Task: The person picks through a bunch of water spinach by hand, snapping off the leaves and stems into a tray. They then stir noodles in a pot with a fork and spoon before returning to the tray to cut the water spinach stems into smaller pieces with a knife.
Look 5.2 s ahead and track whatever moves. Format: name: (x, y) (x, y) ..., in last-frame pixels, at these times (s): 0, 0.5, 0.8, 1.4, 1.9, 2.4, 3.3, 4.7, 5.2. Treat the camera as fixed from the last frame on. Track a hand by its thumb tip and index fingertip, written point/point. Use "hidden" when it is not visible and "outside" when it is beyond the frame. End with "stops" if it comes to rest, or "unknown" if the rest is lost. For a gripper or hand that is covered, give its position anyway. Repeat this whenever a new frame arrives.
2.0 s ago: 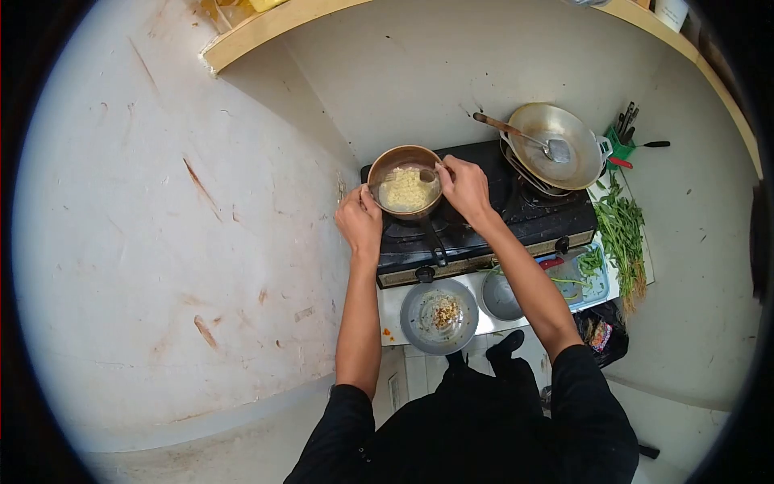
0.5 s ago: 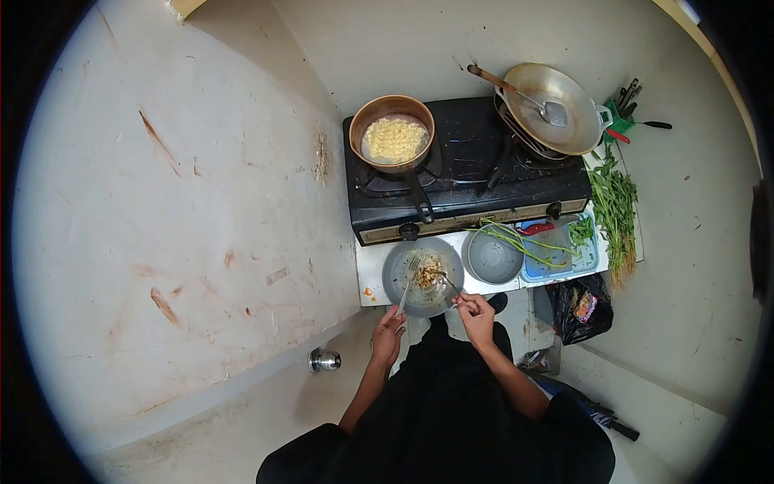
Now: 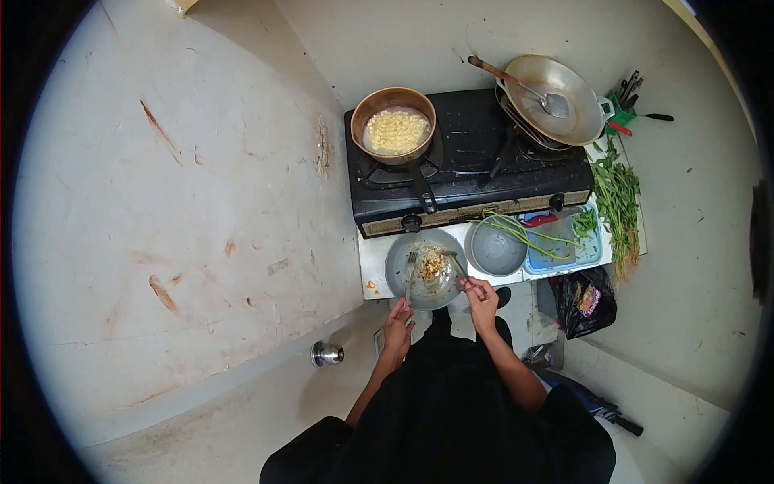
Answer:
left hand: (407, 307)/(404, 295) (406, 307)/(405, 302) (407, 308)/(406, 308) (385, 304)/(374, 307) (472, 272)/(470, 266) (552, 251)/(553, 241) (524, 220)/(522, 214) (554, 253)/(551, 251) (556, 257)/(555, 250)
right hand: (467, 283)/(467, 278) (468, 291)/(468, 284) (469, 290)/(471, 286) (486, 290)/(482, 293) (560, 276)/(566, 272) (568, 259)/(568, 256) (579, 243)/(576, 238) (582, 249)/(581, 241) (579, 261)/(579, 255)

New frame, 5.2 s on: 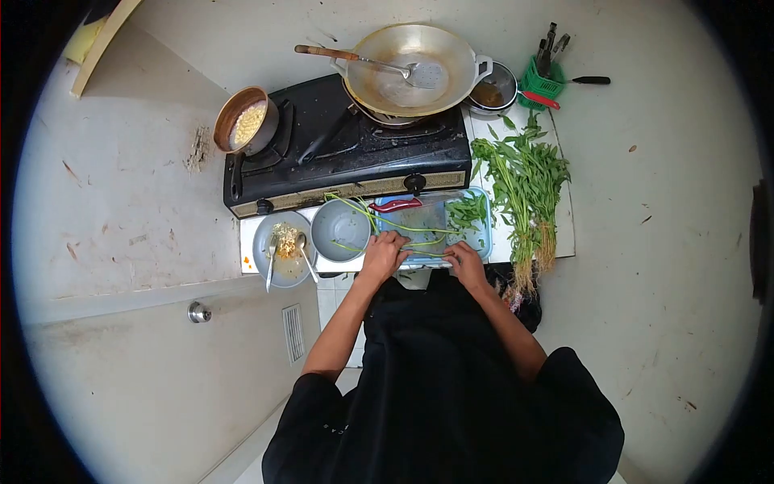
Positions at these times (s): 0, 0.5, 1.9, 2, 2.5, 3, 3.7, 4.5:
red-handled knife: (415, 203) (415, 203) (415, 203) (415, 203) (422, 207) (345, 206) (415, 266) (416, 263)
long water spinach stems: (389, 235) (394, 234) (397, 234) (410, 239) (404, 239) (389, 241) stops
left hand: (407, 248)/(408, 240) (414, 248)/(415, 243) (416, 231)/(413, 226) (414, 215)/(411, 207) (409, 213)/(408, 204) (342, 237)/(343, 231) (410, 286)/(406, 288) (412, 282)/(407, 283)
right hand: (446, 256)/(447, 249) (453, 244)/(450, 237) (445, 251)/(430, 242) stops

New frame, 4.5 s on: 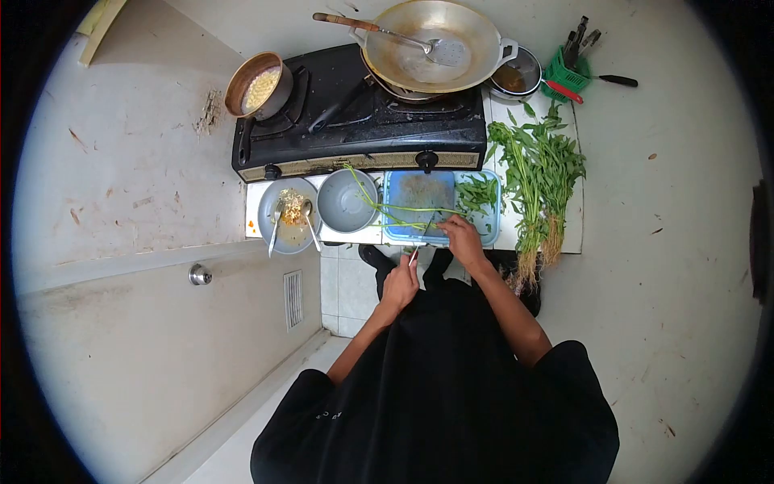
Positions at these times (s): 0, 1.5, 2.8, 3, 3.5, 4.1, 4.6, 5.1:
red-handled knife: (421, 241) (407, 244) (415, 249) (415, 248) (417, 243) (415, 245) (398, 231) (394, 230)
left hand: (414, 260)/(409, 260) (400, 264)/(398, 262) (409, 263)/(403, 265) (408, 265)/(402, 267) (409, 261)/(403, 261) (409, 260)/(405, 258) (392, 252)/(391, 253) (389, 252)/(387, 251)
right hand: (448, 227)/(441, 221) (457, 229)/(454, 224) (446, 229)/(441, 226) (446, 229)/(441, 227) (446, 226)/(442, 225) (472, 227)/(469, 223) (416, 225)/(415, 214) (472, 233)/(462, 221)

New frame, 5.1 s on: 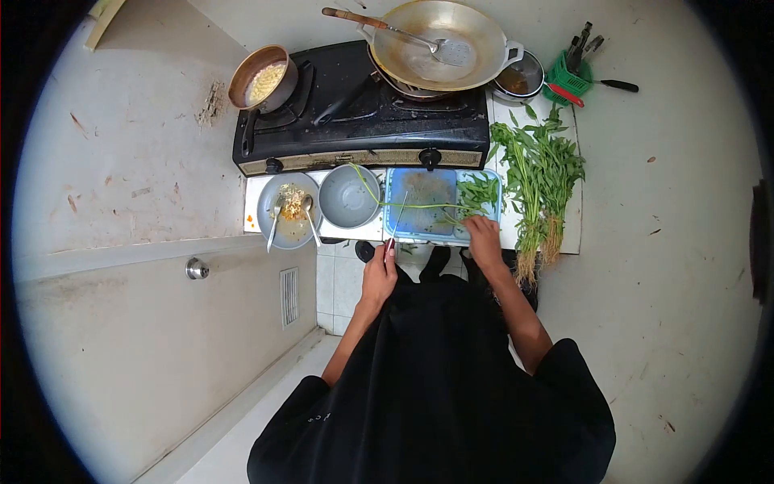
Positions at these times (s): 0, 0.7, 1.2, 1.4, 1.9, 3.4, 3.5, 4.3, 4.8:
red-handled knife: (397, 226) (421, 228) (422, 227) (426, 228) (427, 229) (403, 223) (403, 223) (422, 231) (421, 230)
left hand: (391, 248)/(389, 247) (413, 247)/(411, 245) (415, 246)/(413, 246) (419, 247)/(416, 247) (422, 247)/(416, 247) (399, 245)/(398, 243) (398, 246)/(396, 245) (415, 250)/(411, 250) (414, 249)/(409, 248)
right hand: (473, 231)/(463, 219) (454, 219)/(454, 213) (454, 219)/(454, 215) (454, 219)/(453, 217) (465, 225)/(469, 210) (429, 216)/(428, 206) (437, 218)/(434, 210) (454, 224)/(449, 218) (454, 224)/(450, 218)

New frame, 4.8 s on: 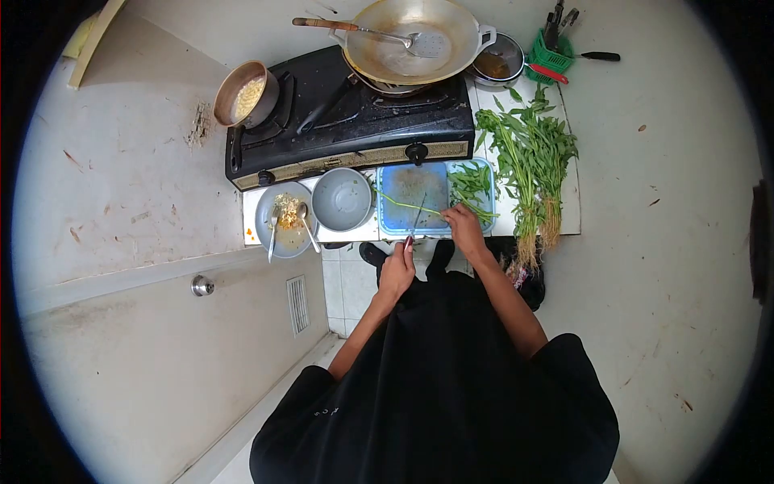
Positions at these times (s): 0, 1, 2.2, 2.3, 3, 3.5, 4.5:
red-handled knife: (415, 225) (394, 219) (417, 217) (418, 217) (390, 211) (392, 219) (408, 217)
long water spinach stems: (409, 206) (393, 201) (414, 197) (414, 196) (408, 194) (407, 199) (436, 202)
left hand: (409, 245)/(406, 245) (393, 239)/(392, 238) (413, 235)/(407, 234) (414, 234)/(407, 234) (389, 233)/(389, 231) (388, 238)/(388, 241) (402, 235)/(402, 233)
right hand: (448, 216)/(443, 211) (414, 210)/(411, 204) (448, 211)/(439, 207) (448, 212)/(439, 208) (414, 193)/(411, 186) (414, 202)/(413, 196) (448, 209)/(445, 202)

